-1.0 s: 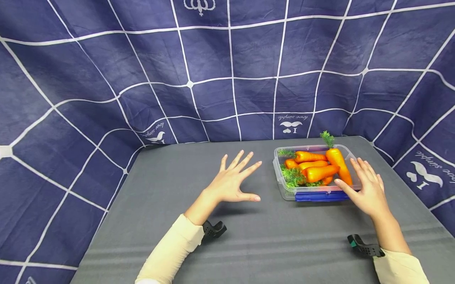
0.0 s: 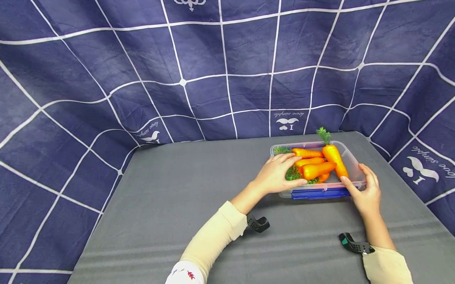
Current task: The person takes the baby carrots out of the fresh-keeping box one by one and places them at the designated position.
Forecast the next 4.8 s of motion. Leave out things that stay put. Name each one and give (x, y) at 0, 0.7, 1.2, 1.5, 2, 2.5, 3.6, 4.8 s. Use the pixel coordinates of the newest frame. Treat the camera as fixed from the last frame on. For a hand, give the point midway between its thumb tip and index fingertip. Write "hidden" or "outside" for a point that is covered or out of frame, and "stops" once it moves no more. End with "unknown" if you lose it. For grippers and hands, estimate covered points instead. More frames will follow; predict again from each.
orange carrot with green leaves: (317, 170) (320, 168) (319, 158) (310, 146) (278, 150) (266, 160) (267, 176) (266, 166)
left hand: (304, 171) (317, 172) (315, 162) (304, 155) (276, 159) (264, 169) (266, 183) (264, 167)

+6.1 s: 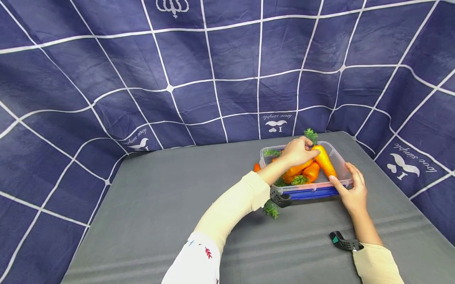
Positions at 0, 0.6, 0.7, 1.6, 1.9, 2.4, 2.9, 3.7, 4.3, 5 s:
yellow-orange carrot with green leaves: (324, 161) (326, 161) (325, 162) (322, 163) (320, 161) (313, 156) (306, 152) (289, 147) (272, 142) (246, 156)
left hand: (315, 148) (323, 151) (324, 153) (318, 152) (311, 152) (303, 156) (297, 157) (285, 154) (269, 150) (247, 165)

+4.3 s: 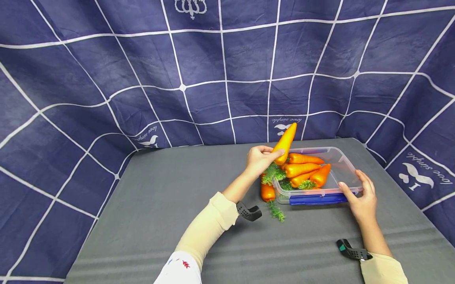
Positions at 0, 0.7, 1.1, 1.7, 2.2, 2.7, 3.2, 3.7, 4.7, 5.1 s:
yellow-orange carrot with green leaves: (285, 144) (260, 157) (255, 167) (257, 181) (255, 185) (254, 185) (253, 194) stops
left hand: (279, 153) (255, 166) (252, 177) (253, 189) (252, 193) (252, 184) (268, 168) (288, 161) (298, 167) (295, 170)

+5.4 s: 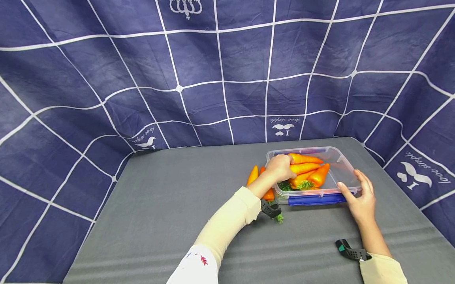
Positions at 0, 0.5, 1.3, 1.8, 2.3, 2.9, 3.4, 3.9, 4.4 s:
yellow-orange carrot with green leaves: (304, 168) (305, 167) (297, 160) (287, 160) (280, 164) (269, 171) (257, 174) (242, 179) (240, 183)
left hand: (294, 171) (297, 172) (288, 167) (278, 168) (270, 172) (259, 179) (249, 183) (236, 187) (235, 190)

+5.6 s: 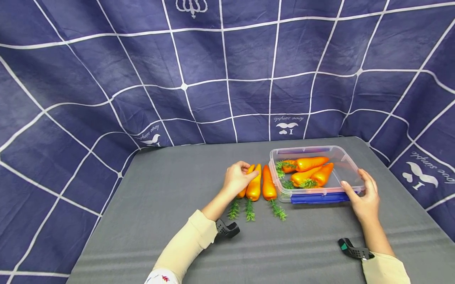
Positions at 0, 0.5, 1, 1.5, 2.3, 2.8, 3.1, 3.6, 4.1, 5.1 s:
orange carrot with green leaves: (310, 163) (310, 163) (310, 163) (310, 163) (312, 162) (312, 162) (312, 163) (311, 153) (304, 148) (273, 153)
left hand: (252, 171) (276, 162) (290, 161) (303, 161) (305, 163) (305, 165) (306, 166) (305, 159) (297, 156) (265, 163)

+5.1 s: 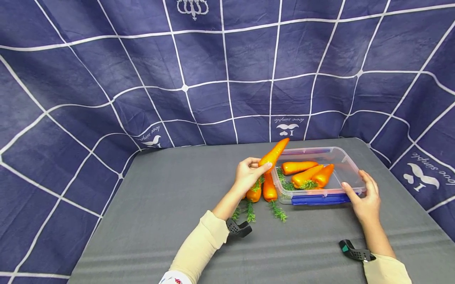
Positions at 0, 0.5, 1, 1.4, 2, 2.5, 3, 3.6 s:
orange carrot with green leaves: (274, 155) (262, 154) (243, 167) (232, 175) (233, 183) stops
left hand: (266, 164) (254, 165) (236, 177) (226, 184) (227, 192) (227, 188) (242, 174) (273, 164)

